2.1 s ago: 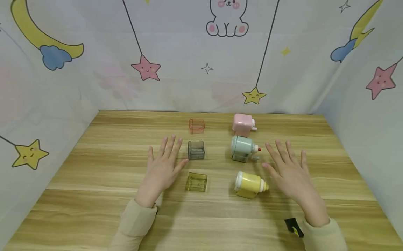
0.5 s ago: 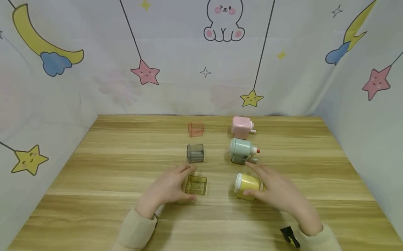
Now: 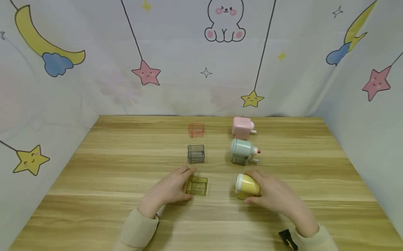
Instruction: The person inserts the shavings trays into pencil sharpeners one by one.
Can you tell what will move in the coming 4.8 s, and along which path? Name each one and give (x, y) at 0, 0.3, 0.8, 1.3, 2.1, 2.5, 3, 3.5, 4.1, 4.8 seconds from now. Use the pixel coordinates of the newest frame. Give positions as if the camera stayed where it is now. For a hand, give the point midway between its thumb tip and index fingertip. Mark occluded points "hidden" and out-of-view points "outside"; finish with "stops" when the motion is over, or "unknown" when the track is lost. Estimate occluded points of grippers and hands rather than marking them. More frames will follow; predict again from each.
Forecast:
yellow pencil sharpener: (248, 186) (247, 186) (247, 186) (247, 186) (248, 187) (247, 187) (244, 186) (242, 185) (240, 185) (236, 185)
clear yellow shavings tray: (197, 185) (197, 185) (197, 185) (198, 184) (203, 185) (203, 184) (204, 185) (207, 185) (211, 185) (212, 185)
left hand: (192, 181) (190, 180) (189, 182) (190, 183) (194, 185) (195, 185) (196, 185) (198, 185) (202, 185) (203, 185)
right hand: (240, 186) (239, 186) (240, 187) (240, 187) (240, 186) (239, 186) (237, 185) (235, 185) (233, 185) (229, 185)

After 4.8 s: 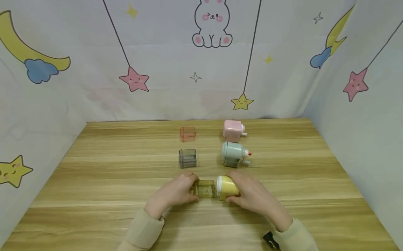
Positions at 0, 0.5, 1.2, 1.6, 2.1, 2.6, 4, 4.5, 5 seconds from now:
left hand: (196, 189) (199, 191) (201, 191) (203, 192) (206, 193) (207, 192) (213, 195) (213, 195) (214, 190)

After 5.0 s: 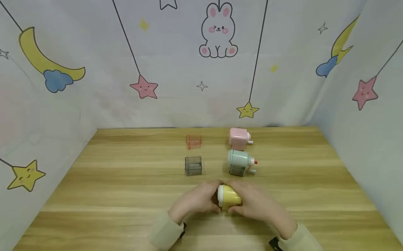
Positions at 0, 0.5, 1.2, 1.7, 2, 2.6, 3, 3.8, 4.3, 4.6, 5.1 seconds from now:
mint green pencil sharpener: (239, 162) (239, 162) (239, 162) (239, 162) (239, 162) (238, 163) (237, 163) (234, 163) stops
clear gray shavings tray: (193, 165) (193, 165) (193, 165) (193, 165) (193, 165) (193, 166) (193, 166) (194, 166) (197, 166) (200, 165) (206, 166)
left hand: (219, 197) (216, 187) (208, 174) (197, 165) (192, 165) (187, 164) (188, 164) (189, 164) (191, 164) (194, 164) (199, 164)
right hand: (222, 195) (219, 191) (233, 169) (236, 160) (234, 159) (232, 158) (233, 159) (229, 159) stops

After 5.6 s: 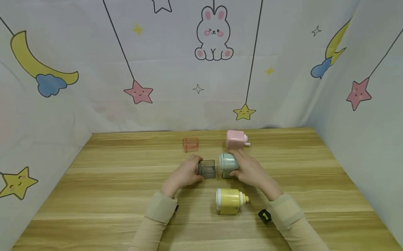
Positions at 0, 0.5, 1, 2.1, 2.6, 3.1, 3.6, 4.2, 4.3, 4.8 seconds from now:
clear gray shavings tray: (207, 169) (210, 169) (212, 169) (214, 169) (215, 170) (216, 169) (217, 170) hidden hidden hidden
left hand: (200, 168) (203, 167) (205, 167) (210, 168) (212, 168) (215, 168) (217, 168) stops

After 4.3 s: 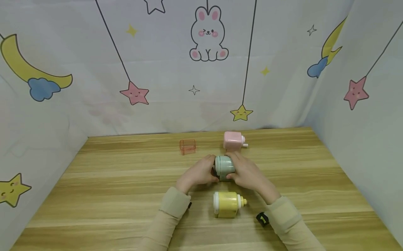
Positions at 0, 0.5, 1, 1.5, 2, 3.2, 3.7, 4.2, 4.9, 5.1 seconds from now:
left hand: (215, 170) (216, 170) (218, 165) (218, 164) (218, 162) (201, 159) (195, 150) (189, 146) (183, 145) (181, 145)

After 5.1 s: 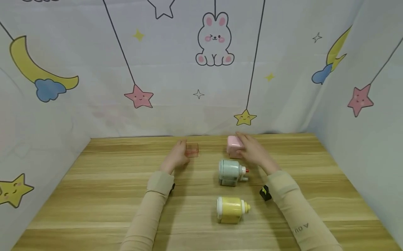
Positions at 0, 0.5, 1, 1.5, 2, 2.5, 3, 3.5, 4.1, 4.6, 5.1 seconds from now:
pink pencil sharpener: (236, 146) (236, 146) (236, 146) (235, 146) (235, 146) (233, 147) (231, 147) (229, 147) stops
clear pink shavings tray: (192, 150) (192, 150) (199, 151) (205, 151) (210, 151) (212, 152) (215, 151) (215, 152) (216, 152) (217, 152) hidden
left hand: (184, 148) (183, 148) (190, 149) (196, 149) (200, 149) (203, 149) (205, 150) (207, 150) (210, 150) (212, 150) (216, 151)
right hand: (233, 141) (233, 142) (233, 142) (232, 142) (231, 142) (230, 142) (227, 143) stops

